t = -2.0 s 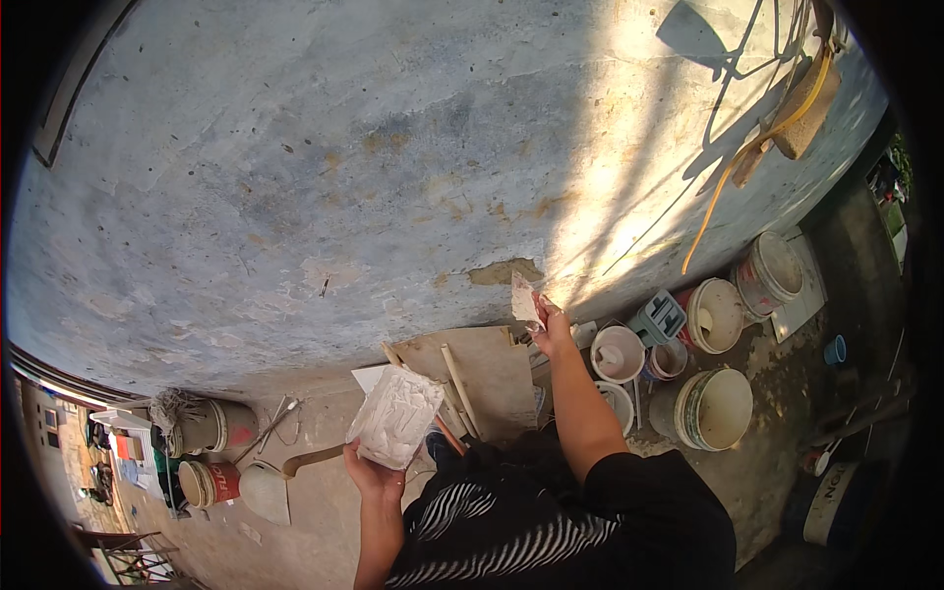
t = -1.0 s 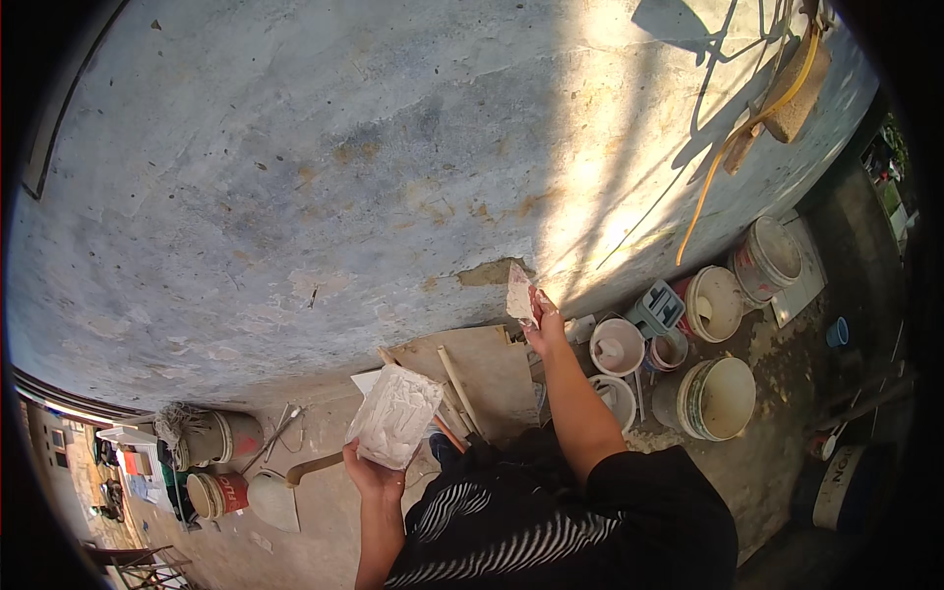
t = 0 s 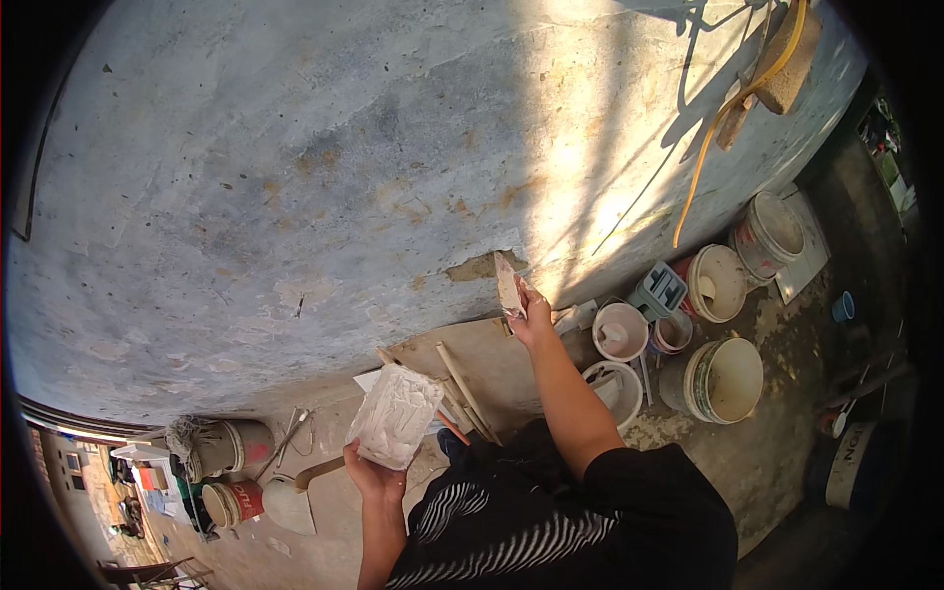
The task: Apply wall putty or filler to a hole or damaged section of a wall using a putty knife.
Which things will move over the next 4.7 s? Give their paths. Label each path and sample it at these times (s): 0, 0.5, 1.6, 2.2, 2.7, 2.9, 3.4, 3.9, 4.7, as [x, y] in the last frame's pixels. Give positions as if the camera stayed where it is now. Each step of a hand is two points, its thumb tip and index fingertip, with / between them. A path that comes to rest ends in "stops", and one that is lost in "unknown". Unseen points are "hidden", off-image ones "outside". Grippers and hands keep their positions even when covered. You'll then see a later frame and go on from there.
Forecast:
red-handled putty knife: [510, 286] [512, 287] [523, 282] [510, 300] [513, 298] [492, 312] [510, 299] [539, 297] [543, 290]
right hand: [524, 284]/[514, 278] [524, 283]/[515, 275] [539, 286]/[529, 277] [524, 303]/[519, 293] [526, 297]/[519, 289] [512, 302]/[504, 294] [532, 289]/[524, 287] [552, 298]/[549, 297] [536, 294]/[536, 287]

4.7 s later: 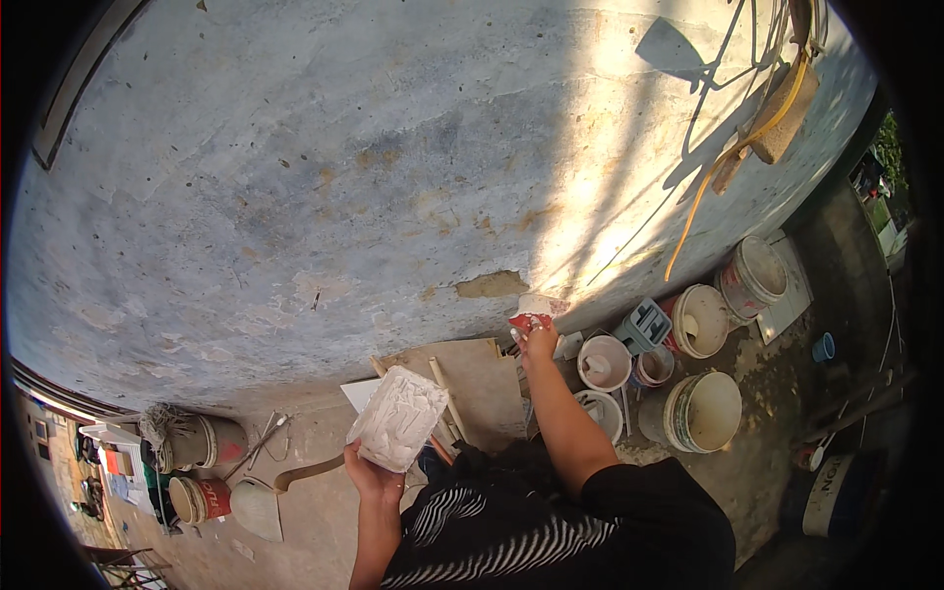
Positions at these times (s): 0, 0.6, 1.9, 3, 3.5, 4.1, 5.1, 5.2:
red-handled putty knife: [535, 313] [520, 309] [503, 318] [478, 322] [483, 308] [510, 303] [491, 316] [481, 308]
right hand: [529, 316]/[529, 310] [526, 315]/[526, 310] [514, 323]/[513, 317] [499, 317]/[497, 304] [503, 304]/[499, 292] [525, 299]/[523, 288] [506, 304]/[502, 295] [504, 296]/[499, 288]

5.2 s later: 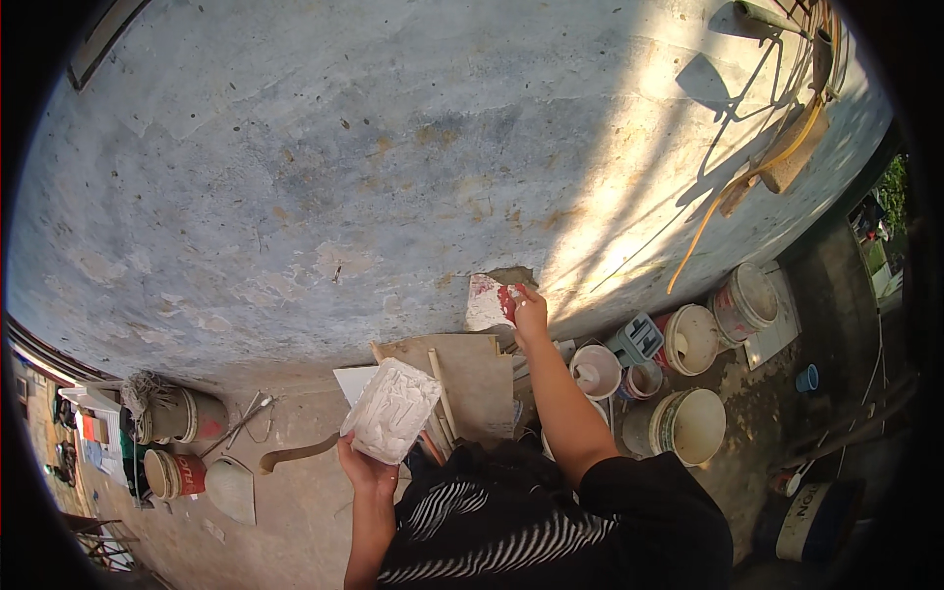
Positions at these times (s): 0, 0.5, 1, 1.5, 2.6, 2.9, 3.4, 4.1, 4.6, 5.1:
red-handled putty knife: [491, 302] [506, 293] [514, 291] [513, 289] [520, 282] [486, 302] [507, 303] [483, 287] [480, 293] [484, 311]
right hand: [515, 293]/[511, 285] [526, 286]/[524, 278] [535, 282]/[528, 278] [536, 284]/[529, 278] [522, 284]/[525, 281] [496, 299]/[499, 296] [516, 298]/[519, 295] [492, 296]/[498, 291] [479, 301]/[486, 298] [489, 302]/[494, 298]

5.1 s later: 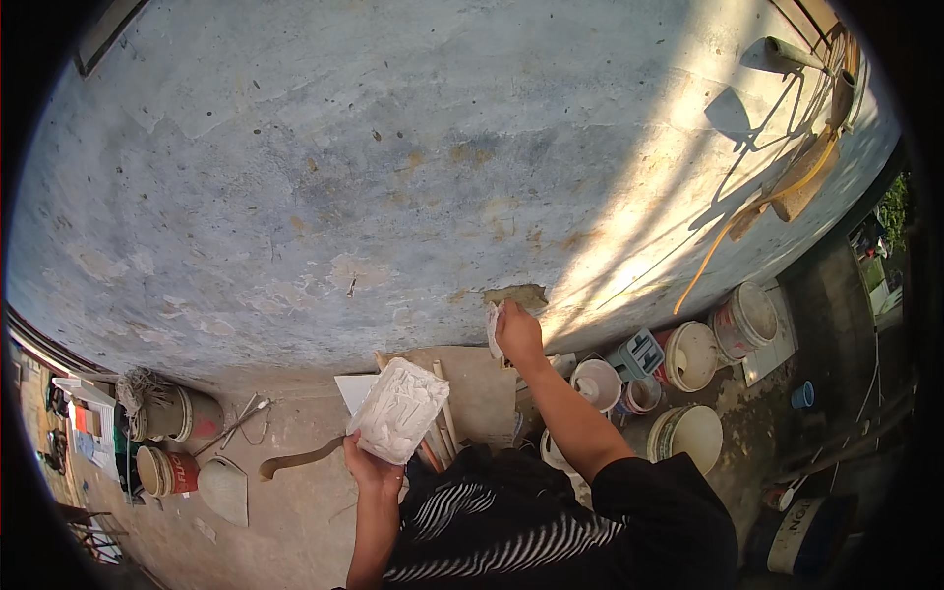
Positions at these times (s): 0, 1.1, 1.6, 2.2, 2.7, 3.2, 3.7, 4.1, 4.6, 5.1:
red-handled putty knife: [494, 326] [510, 326] [500, 326] [501, 321] [497, 326] [507, 346] [500, 370] [479, 376] [458, 397] [472, 377]
rectangular plastic tub of white putty: [398, 410] [407, 403] [401, 408] [405, 411] [409, 414] [428, 399] [442, 389] [439, 381] [447, 381] [445, 377]
right hand: [499, 317]/[505, 312] [533, 324]/[532, 319] [511, 341]/[501, 329] [509, 325]/[502, 314] [507, 334]/[502, 327] [524, 366]/[531, 354] [524, 382]/[516, 370] [513, 394]/[494, 385] [484, 412]/[470, 405] [499, 371]/[485, 368]

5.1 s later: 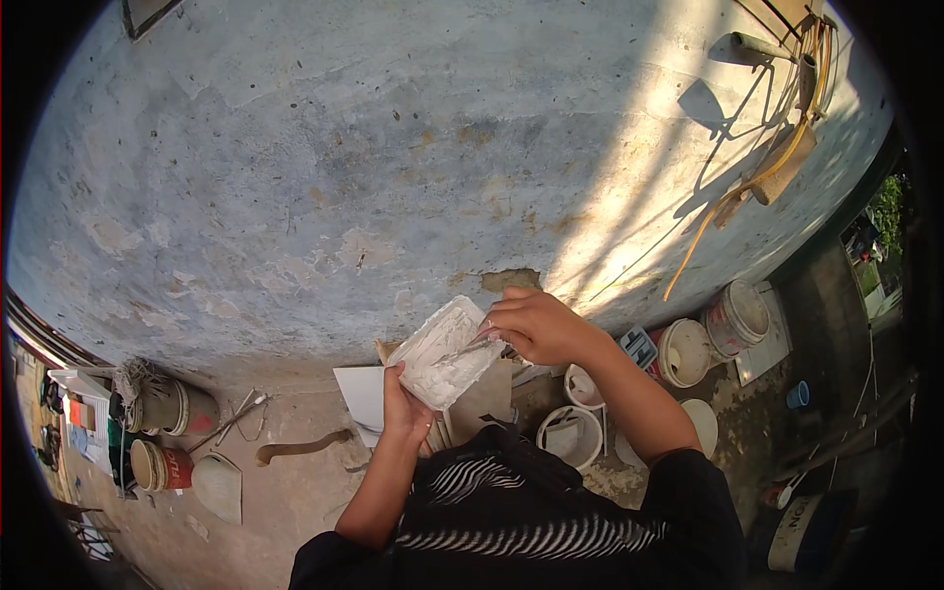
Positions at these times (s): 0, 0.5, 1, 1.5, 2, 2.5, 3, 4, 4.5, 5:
red-handled putty knife: [472, 344] [447, 373] [452, 362] [461, 326] [429, 352] [428, 372] [461, 331] [465, 317] [438, 380] [446, 374]
rectangular plastic tub of white putty: [445, 353] [445, 354] [436, 342] [447, 358] [452, 369] [441, 375] [438, 357] [434, 344] [425, 348] [417, 344]
left hand: [400, 361]/[423, 344] [404, 360]/[429, 347] [388, 350]/[416, 337] [393, 351]/[417, 343] [393, 353]/[418, 347] [388, 353]/[414, 351] [382, 356]/[406, 346] [372, 354]/[396, 338] [371, 353]/[400, 340] [360, 355]/[392, 338]
right hand: [498, 338]/[485, 335] [472, 371]/[456, 366] [475, 362]/[462, 358] [471, 316]/[467, 307] [444, 337]/[433, 331] [444, 365]/[435, 363] [484, 329]/[469, 323] [486, 312]/[472, 302] [464, 385]/[443, 381] [459, 393]/[437, 380]

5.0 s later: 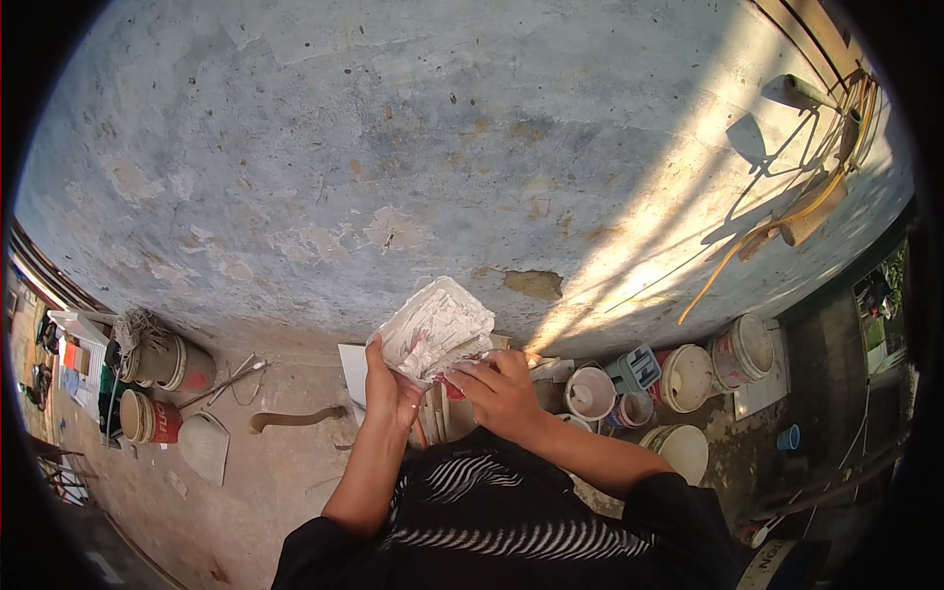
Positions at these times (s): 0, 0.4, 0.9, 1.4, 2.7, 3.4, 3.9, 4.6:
red-handled putty knife: [462, 367] [451, 350] [461, 317] [454, 339] [568, 327] [557, 296] [561, 298] [548, 336]
rectangular plastic tub of white putty: [434, 332] [448, 338] [455, 349] [440, 346] [461, 345] [436, 376] hidden hidden
left hand: [375, 336]/[409, 322] [392, 335]/[421, 324] [397, 336]/[428, 329] [385, 337]/[417, 331] [408, 337]/[435, 332] [389, 366]/[416, 361] unknown
right hand: [472, 387]/[452, 372] [475, 360]/[458, 343] [474, 309]/[466, 301] [475, 348]/[458, 343] [579, 336]/[581, 319] [568, 309]/[571, 300] [575, 310]/[580, 303] [553, 343]/[557, 336]

